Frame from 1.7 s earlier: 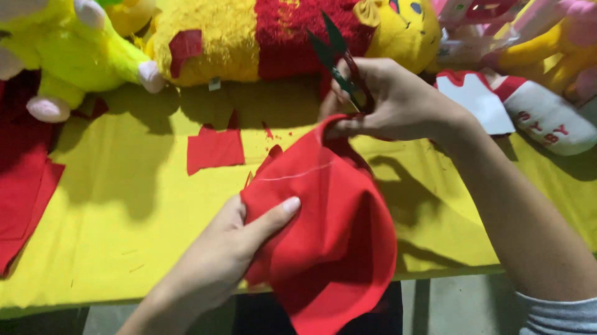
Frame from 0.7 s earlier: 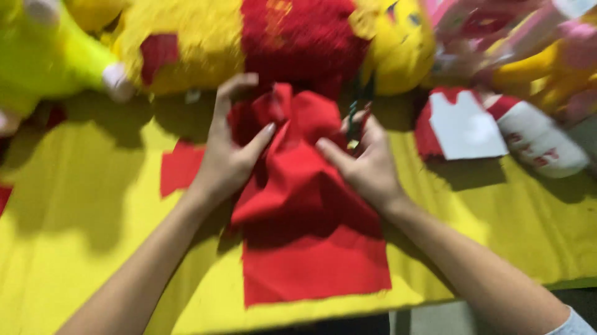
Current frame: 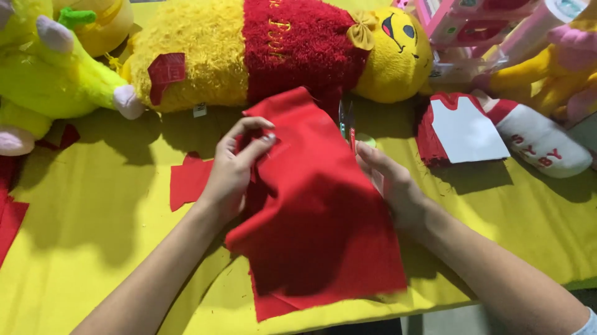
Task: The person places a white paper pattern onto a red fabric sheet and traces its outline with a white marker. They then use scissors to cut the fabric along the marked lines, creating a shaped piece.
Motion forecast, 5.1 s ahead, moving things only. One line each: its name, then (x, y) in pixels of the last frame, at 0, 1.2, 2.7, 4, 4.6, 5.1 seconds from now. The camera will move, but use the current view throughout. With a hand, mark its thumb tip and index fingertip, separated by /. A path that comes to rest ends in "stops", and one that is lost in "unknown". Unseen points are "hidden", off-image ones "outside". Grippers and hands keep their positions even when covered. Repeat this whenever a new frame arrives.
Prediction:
red fabric sheet with white markings: (315, 209) (313, 225) (311, 213) (308, 223) (307, 229) (302, 224)
green and red thread snips: (348, 130) (365, 119) (347, 135) (347, 128) (345, 128) (340, 148)
left hand: (273, 139)/(273, 127) (290, 157)/(287, 137) (298, 179)/(302, 123) (310, 175)/(314, 113) (304, 180)/(309, 136) (301, 176)/(302, 121)
right hand: (353, 148)/(327, 145) (341, 145)/(353, 137) (340, 177)/(343, 153) (335, 166)/(336, 159) (329, 142)/(338, 160) (349, 140)/(368, 169)

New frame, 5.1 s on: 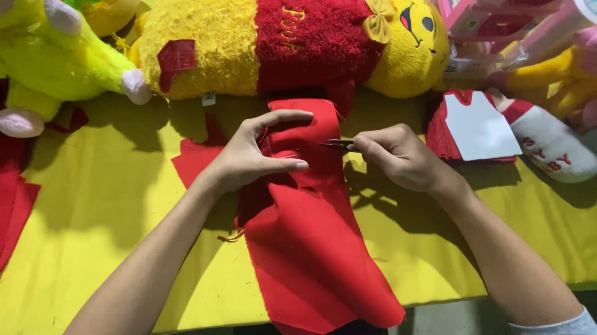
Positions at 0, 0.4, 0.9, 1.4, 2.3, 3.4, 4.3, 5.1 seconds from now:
red fabric sheet with white markings: (308, 219) (306, 214) (304, 214) (312, 216) (310, 219) (298, 219) (302, 231) (306, 224)
green and red thread snips: (349, 145) (351, 144) (352, 213) (359, 202) (338, 180) (350, 146) (349, 163) (352, 168)
left hand: (310, 172)/(313, 116) (304, 163)/(303, 106) (307, 164)/(307, 110) (309, 164)/(313, 112) (311, 165)/(317, 113) (295, 168)/(305, 121) (312, 184)/(321, 124) (308, 182)/(318, 129)
right hand: (358, 138)/(376, 167) (363, 139)/(379, 165) (343, 207)/(356, 266) (353, 184)/(366, 230) (343, 165)/(334, 186) (360, 152)/(343, 152) (353, 160)/(354, 178) (361, 172)/(348, 167)

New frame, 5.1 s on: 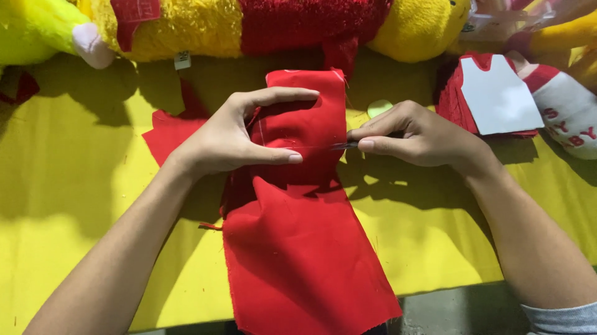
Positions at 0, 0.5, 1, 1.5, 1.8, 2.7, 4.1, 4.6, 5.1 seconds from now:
green and red thread snips: (353, 144) (353, 144) (353, 144) (352, 147) (353, 145) (349, 145) (343, 144) stops
right hand: (362, 148)/(348, 143) (364, 149)/(347, 139) (365, 149)/(349, 141) (362, 151)/(347, 143) (363, 150)/(353, 149) (359, 151)/(346, 143) (348, 149)/(360, 155) (347, 151)/(358, 157) (344, 149)/(373, 157)

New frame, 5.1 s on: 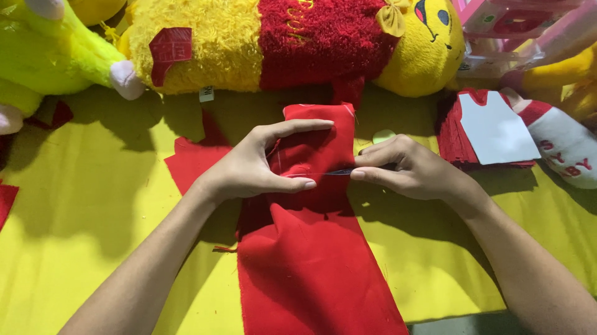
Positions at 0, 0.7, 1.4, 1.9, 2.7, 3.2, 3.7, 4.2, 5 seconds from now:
green and red thread snips: (348, 171) (344, 173) (342, 172) (341, 176) stops
left hand: (315, 184)/(331, 126) (316, 186)/(331, 126) (317, 185)/(333, 125) (317, 193)/(335, 128) stops
right hand: (352, 176)/(379, 183) (347, 176)/(383, 181) (346, 176)/(383, 181) (345, 180)/(388, 177) (343, 182)/(389, 182) (342, 184)/(385, 184) (339, 183)/(376, 189) (339, 184)/(368, 194) (342, 182)/(386, 182)

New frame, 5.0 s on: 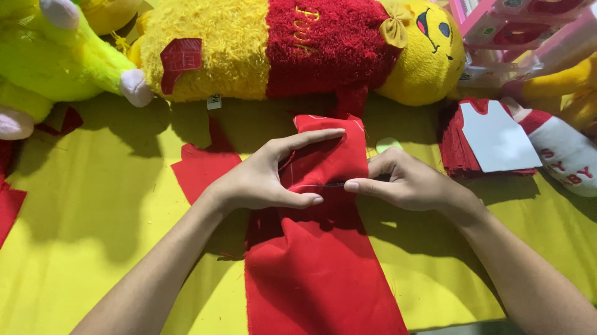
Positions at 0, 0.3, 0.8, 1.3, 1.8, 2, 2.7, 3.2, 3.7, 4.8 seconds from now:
green and red thread snips: (341, 184) (342, 185) (341, 184) (338, 186) (335, 186) (334, 187) (361, 179) (370, 177) (417, 171) (337, 189)
left hand: (320, 200)/(342, 131) (319, 200)/(342, 132) (322, 200)/(341, 130) (321, 201)/(342, 131) (322, 202)/(343, 132) (321, 204)/(344, 133) (302, 184)/(330, 115) (318, 200)/(310, 119) (314, 199)/(311, 160) (313, 207)/(322, 154)
right hand: (347, 188)/(390, 189) (347, 190)/(384, 196) (346, 188)/(388, 192) (343, 190)/(372, 199) (341, 190)/(365, 201) (340, 190)/(369, 200) (341, 203)/(334, 190) (356, 192)/(351, 195) (391, 191)/(399, 189) (343, 194)/(343, 205)

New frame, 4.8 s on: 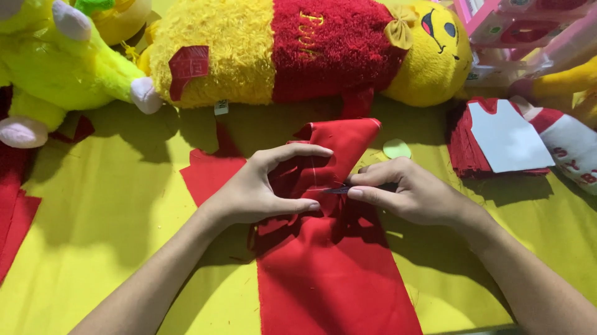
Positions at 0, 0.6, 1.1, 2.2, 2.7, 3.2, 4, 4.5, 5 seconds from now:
red fabric sheet with white markings: (328, 237) (329, 240) (328, 240) (329, 240) (329, 239) (329, 240) (345, 223) (360, 224) (376, 217)
green and red thread snips: (343, 190) (343, 193) (342, 192) (340, 190) (338, 189) (338, 190) (364, 141) (409, 144) (371, 149)
left hand: (320, 208)/(328, 155) (318, 208)/(332, 155) (318, 208)/(333, 153) (319, 206)/(331, 147) (318, 205)/(331, 145) (319, 206)/(331, 146) (329, 165)/(289, 104) (303, 163)/(236, 117) (322, 192)/(286, 134)
right hand: (350, 195)/(349, 206) (351, 196)/(370, 210) (351, 196)/(357, 208) (346, 194)/(359, 213) (343, 193)/(360, 213) (343, 195)/(360, 213) (373, 155)/(362, 136) (378, 149)/(381, 162) (366, 155)/(362, 164)

